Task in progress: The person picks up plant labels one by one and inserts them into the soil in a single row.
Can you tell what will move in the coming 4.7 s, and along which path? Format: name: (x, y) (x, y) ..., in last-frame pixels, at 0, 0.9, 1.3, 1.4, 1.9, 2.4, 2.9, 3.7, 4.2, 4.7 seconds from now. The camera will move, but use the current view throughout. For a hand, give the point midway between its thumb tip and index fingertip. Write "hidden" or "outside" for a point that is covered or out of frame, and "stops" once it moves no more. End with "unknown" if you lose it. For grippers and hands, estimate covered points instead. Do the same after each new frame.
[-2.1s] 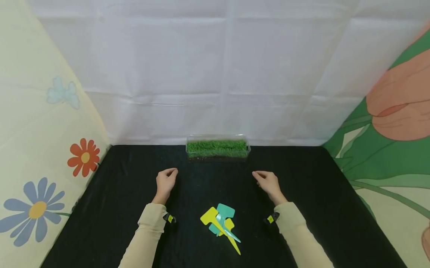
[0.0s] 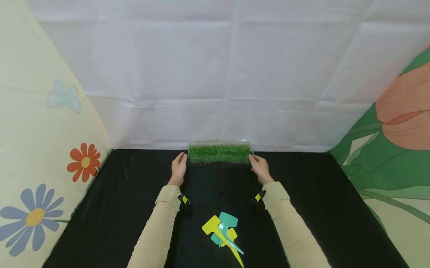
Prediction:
clear planter box with grass: (220, 153) (220, 153) (220, 153) (219, 153) (220, 154) (221, 155) (221, 155) (221, 158) (221, 160) (222, 162)
left hand: (192, 154) (198, 156) (198, 156) (198, 156) (198, 157) (198, 158) (198, 158) (198, 161) (198, 163) (198, 164)

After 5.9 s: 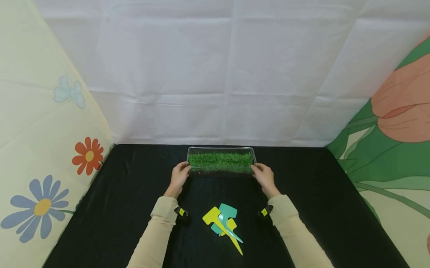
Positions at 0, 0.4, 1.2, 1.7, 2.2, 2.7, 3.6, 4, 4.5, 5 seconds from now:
left hand: (197, 164) (198, 165) (197, 168) (197, 169) (197, 170) (197, 171) (196, 174) stops
right hand: (263, 165) (263, 164) (264, 168) (264, 169) (265, 168) (265, 168) (265, 171) (265, 171) (266, 171) (266, 175)

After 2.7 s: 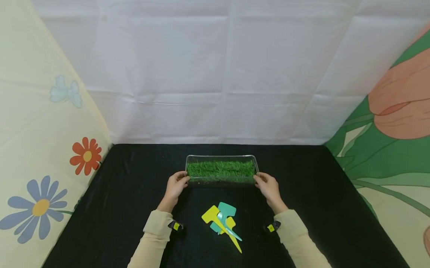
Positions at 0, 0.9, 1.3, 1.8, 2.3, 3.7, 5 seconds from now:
left hand: (197, 175) (196, 178) (196, 179) (196, 179) (195, 180) (193, 198) (193, 199)
right hand: (265, 175) (266, 178) (266, 178) (266, 178) (266, 182) (239, 214) (238, 230)

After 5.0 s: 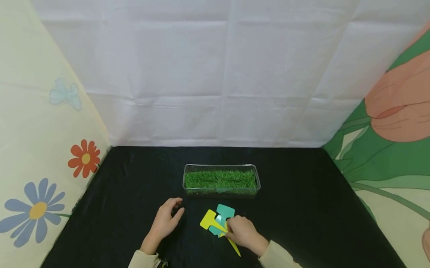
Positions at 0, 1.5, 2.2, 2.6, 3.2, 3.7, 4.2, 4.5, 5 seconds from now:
yellow plant label: (216, 224) (217, 209) (217, 205) stops
left hand: (192, 205) (197, 205) (209, 195) (213, 197) (214, 200) (216, 201) (219, 201) (219, 202) (225, 201)
right hand: (236, 238) (236, 221) (236, 217) (236, 215) (235, 215) (234, 214) (229, 203) stops

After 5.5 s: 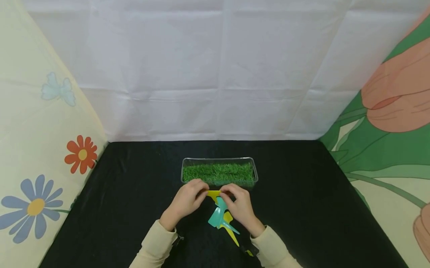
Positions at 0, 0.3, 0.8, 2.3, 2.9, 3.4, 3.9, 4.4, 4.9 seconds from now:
yellow plant label: (214, 198) (213, 198) (212, 195) (195, 168) stops
left hand: (218, 192) (218, 193) (218, 189) (203, 164) stops
right hand: (228, 194) (228, 193) (230, 193) (255, 204) stops

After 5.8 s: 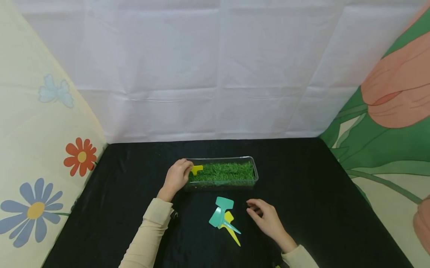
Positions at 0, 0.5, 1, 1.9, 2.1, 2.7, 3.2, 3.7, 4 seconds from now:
left hand: (201, 168) (200, 166) (195, 168) (188, 189) stops
right hand: (256, 207) (258, 206) (258, 206) (254, 203) (250, 202) (245, 201) (242, 201) stops

